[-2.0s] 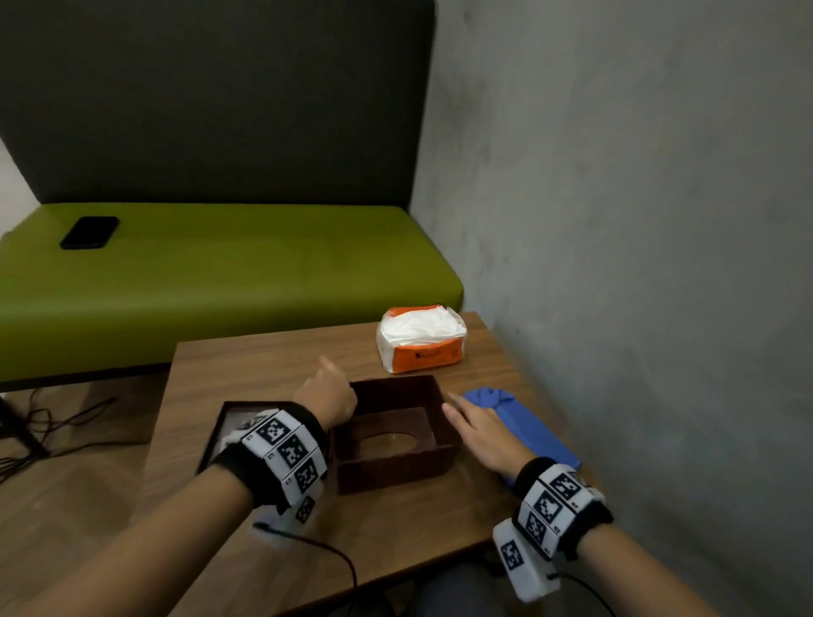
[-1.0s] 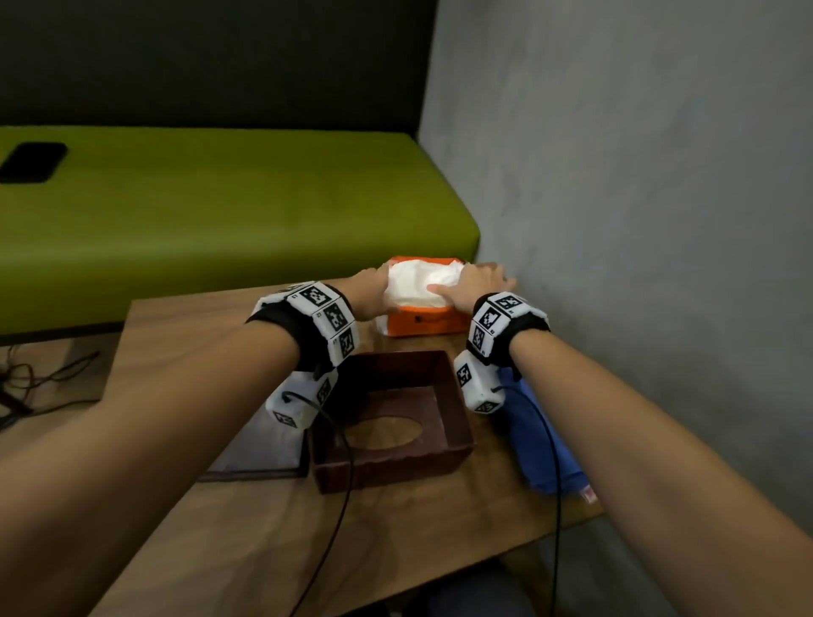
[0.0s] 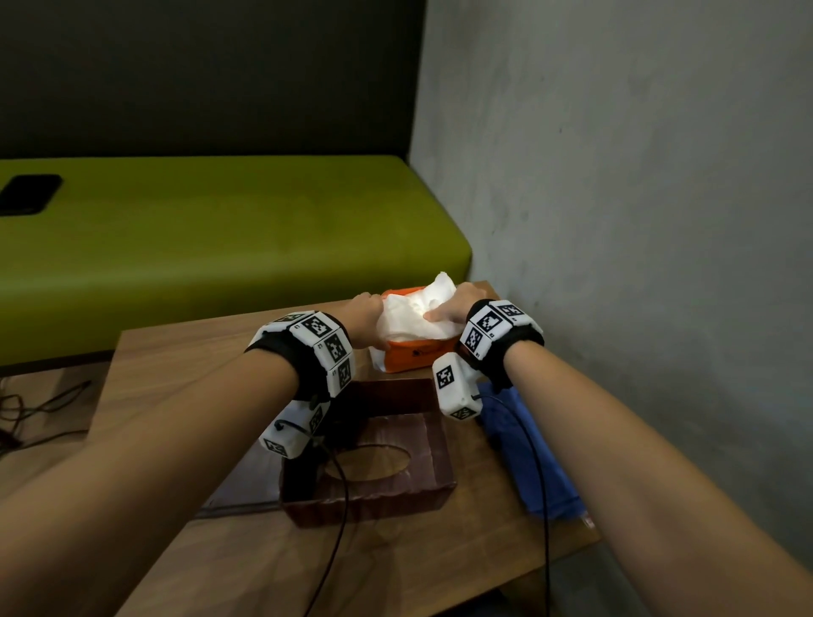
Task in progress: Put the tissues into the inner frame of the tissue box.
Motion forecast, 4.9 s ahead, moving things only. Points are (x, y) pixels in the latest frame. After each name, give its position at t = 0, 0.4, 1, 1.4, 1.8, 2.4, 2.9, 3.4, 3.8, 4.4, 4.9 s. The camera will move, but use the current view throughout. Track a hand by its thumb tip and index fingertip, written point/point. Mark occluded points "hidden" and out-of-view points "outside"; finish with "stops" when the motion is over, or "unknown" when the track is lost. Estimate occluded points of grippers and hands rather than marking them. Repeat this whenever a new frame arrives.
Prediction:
white tissue stack: (417, 313) (420, 308) (422, 301) (444, 252) (390, 350) (377, 388) (413, 393) (413, 378) (382, 377) (367, 432) (368, 450)
orange and clear plastic tissue wrapper: (418, 346) (420, 348) (428, 352) (405, 406) stops
left hand: (393, 348)/(379, 308) (396, 350)/(387, 312) (396, 342)/(387, 307) (373, 317)/(353, 289) (379, 298)/(398, 320) (344, 388)/(340, 319) (417, 462)/(419, 316) (427, 427)/(377, 299) (341, 294)/(375, 337) (323, 419)/(330, 388) (330, 430)/(332, 409)
right hand: (428, 317)/(456, 308) (424, 301)/(456, 297) (426, 295)/(440, 282) (464, 242)/(481, 224) (423, 338)/(453, 311) (432, 364)/(424, 354) (426, 355)/(416, 344) (412, 367)/(423, 323) (410, 363)/(424, 334) (422, 415)/(427, 386) (406, 440)/(400, 404)

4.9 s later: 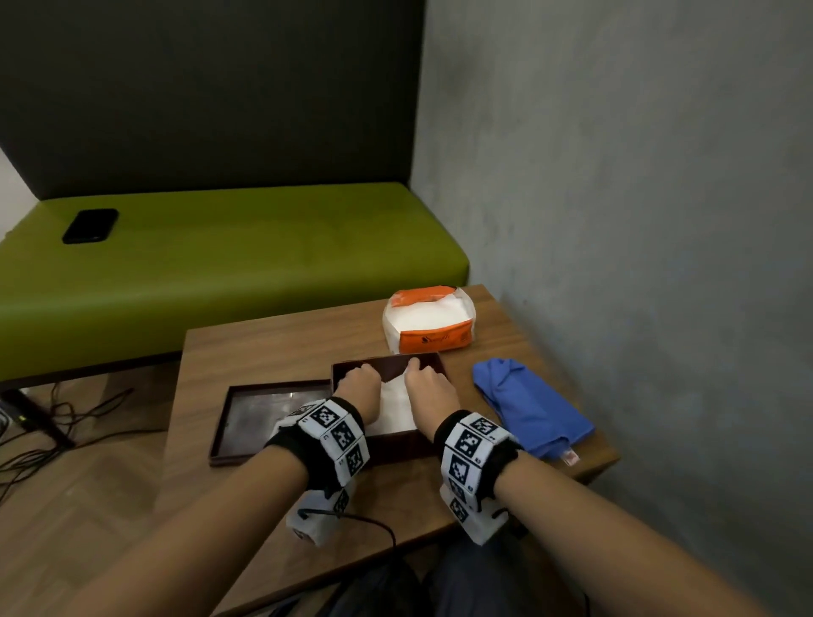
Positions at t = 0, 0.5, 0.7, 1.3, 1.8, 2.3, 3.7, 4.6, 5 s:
white tissue stack: (429, 315) (429, 315) (429, 315) (429, 315) (429, 315) (427, 320) (436, 310) (426, 263) (415, 286)
orange and clear plastic tissue wrapper: (429, 323) (429, 323) (429, 323) (429, 323) (443, 294) (437, 306) (437, 328) (424, 327) (421, 337)
left hand: (364, 391)/(363, 379) (383, 410)/(385, 395) (376, 414)/(381, 386) (397, 354)/(397, 340) (417, 319)/(413, 293) (417, 335)/(410, 290) (432, 342)/(412, 305) (384, 308)/(390, 312) (382, 247)/(413, 271)
right hand: (423, 396)/(416, 371) (401, 420)/(403, 395) (402, 404)/(400, 383) (446, 342)/(432, 350) (442, 312)/(455, 309) (441, 323)/(455, 323) (438, 310)/(447, 298) (453, 258)/(450, 244) (428, 269)/(433, 266)

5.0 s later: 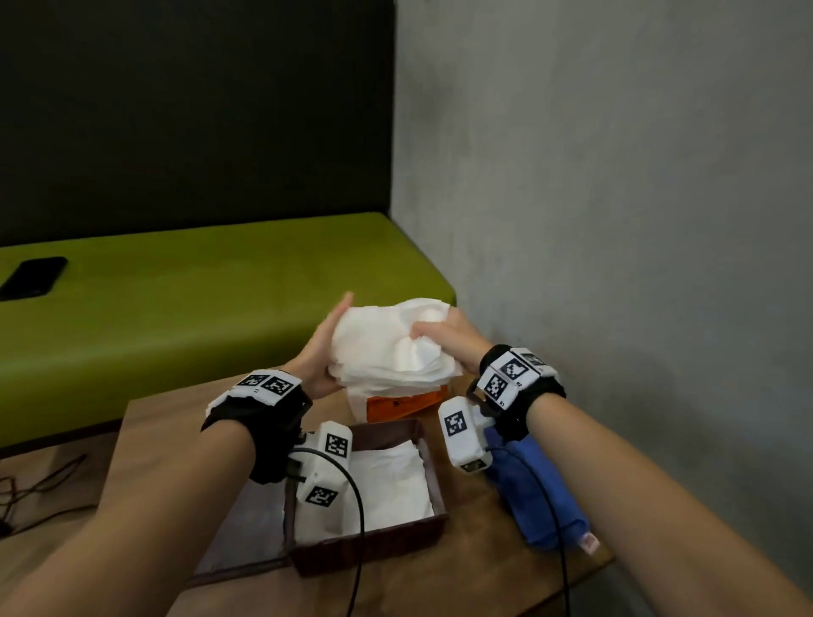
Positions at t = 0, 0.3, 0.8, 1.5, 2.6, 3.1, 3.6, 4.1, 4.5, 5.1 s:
white tissue stack: (391, 343) (377, 359) (367, 366) (370, 370) (375, 429) (354, 485) (357, 492) (354, 490) (349, 506) (348, 508)
left hand: (350, 300)/(388, 325) (368, 354)/(360, 346) (359, 360)/(354, 353) (359, 358)/(352, 354) (342, 387)/(371, 399) (311, 451)/(295, 422) (324, 454)/(314, 436) (363, 501)/(365, 451) (343, 466)/(352, 435) (306, 487)/(325, 463)
right hand: (405, 323)/(412, 316) (431, 350)/(433, 345) (426, 354)/(424, 362) (433, 304)/(432, 293) (405, 380)/(424, 370) (400, 447)/(414, 415) (414, 446)/(402, 409) (373, 481)/(365, 458) (378, 473)/(370, 432) (394, 466)/(386, 428)

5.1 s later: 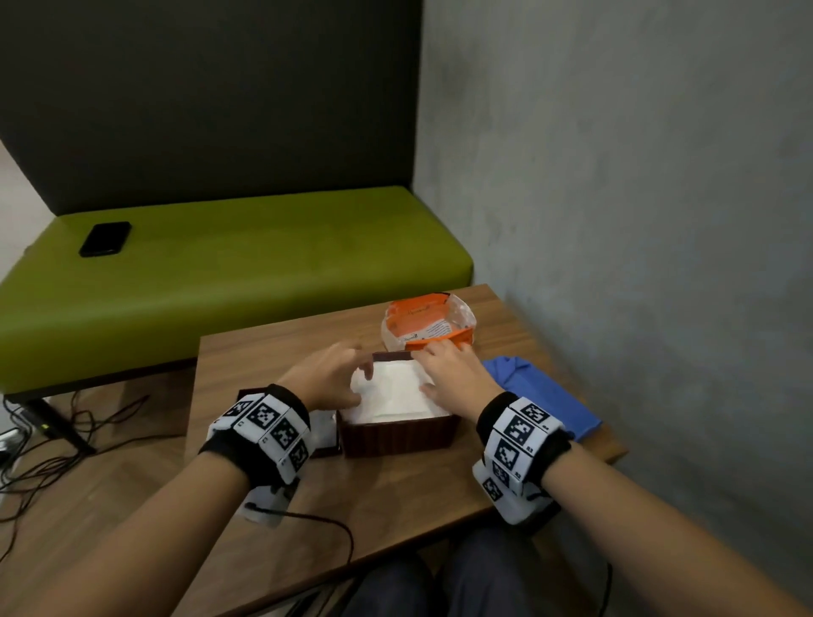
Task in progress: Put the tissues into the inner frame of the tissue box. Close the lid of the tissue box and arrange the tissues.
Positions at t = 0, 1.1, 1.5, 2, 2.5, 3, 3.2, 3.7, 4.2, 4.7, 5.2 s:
flat dark brown lid: (305, 425) (305, 425) (305, 425) (305, 425) (276, 440) (249, 433) (238, 420) (386, 347) (381, 379) (394, 381) (398, 384)
left hand: (355, 391)/(368, 377) (364, 401)/(359, 367) (365, 395)/(374, 361) (352, 376)/(373, 344) (337, 438)/(314, 392) (317, 405)/(311, 394) (311, 313)/(307, 309) (379, 336)/(380, 336) (373, 379)/(345, 348) (363, 378)/(349, 358) (372, 372)/(344, 342)
right hand: (422, 381)/(415, 354) (406, 396)/(408, 354) (412, 386)/(387, 371) (404, 389)/(405, 359) (371, 437)/(364, 399) (368, 422)/(364, 392) (350, 402)/(370, 337) (408, 386)/(418, 300) (403, 432)/(377, 357) (425, 359)/(444, 344) (424, 358)/(440, 332)

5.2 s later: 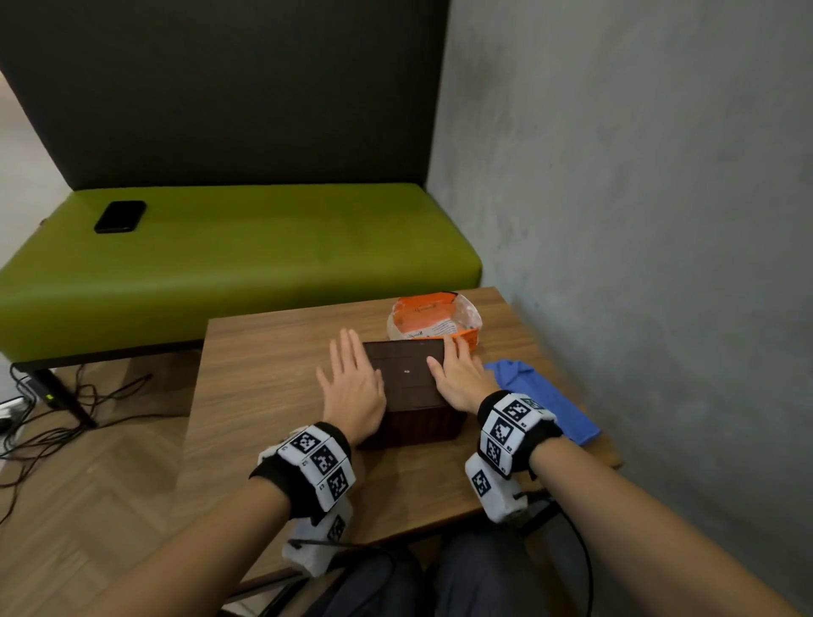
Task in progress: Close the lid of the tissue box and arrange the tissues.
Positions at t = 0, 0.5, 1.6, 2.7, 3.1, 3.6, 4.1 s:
brown woven tissue box: (410, 406) (410, 406) (416, 366) (403, 398) stops
left hand: (376, 364)/(350, 333) (388, 353)/(360, 323) (366, 342)/(362, 315) (391, 364)/(392, 358) (384, 364)/(384, 360) (392, 364)/(386, 366) (403, 365)/(390, 361)
right hand: (428, 355)/(445, 330) (419, 355)/(442, 331) (443, 361)/(459, 346) (407, 368)/(410, 366) (404, 373)/(412, 362) (408, 361)/(404, 359) (407, 367)/(414, 355)

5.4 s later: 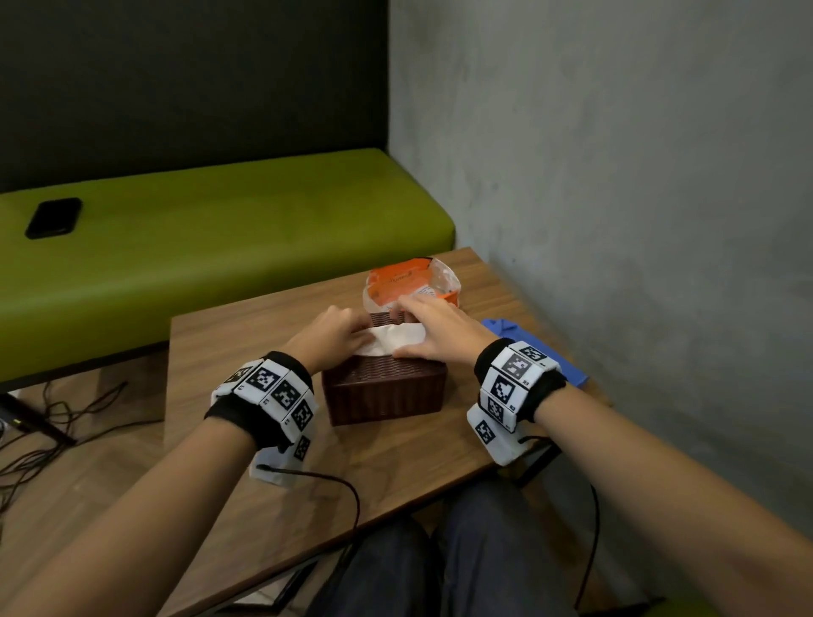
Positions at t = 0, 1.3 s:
right hand: (395, 351)/(396, 322) (412, 331)/(414, 326)

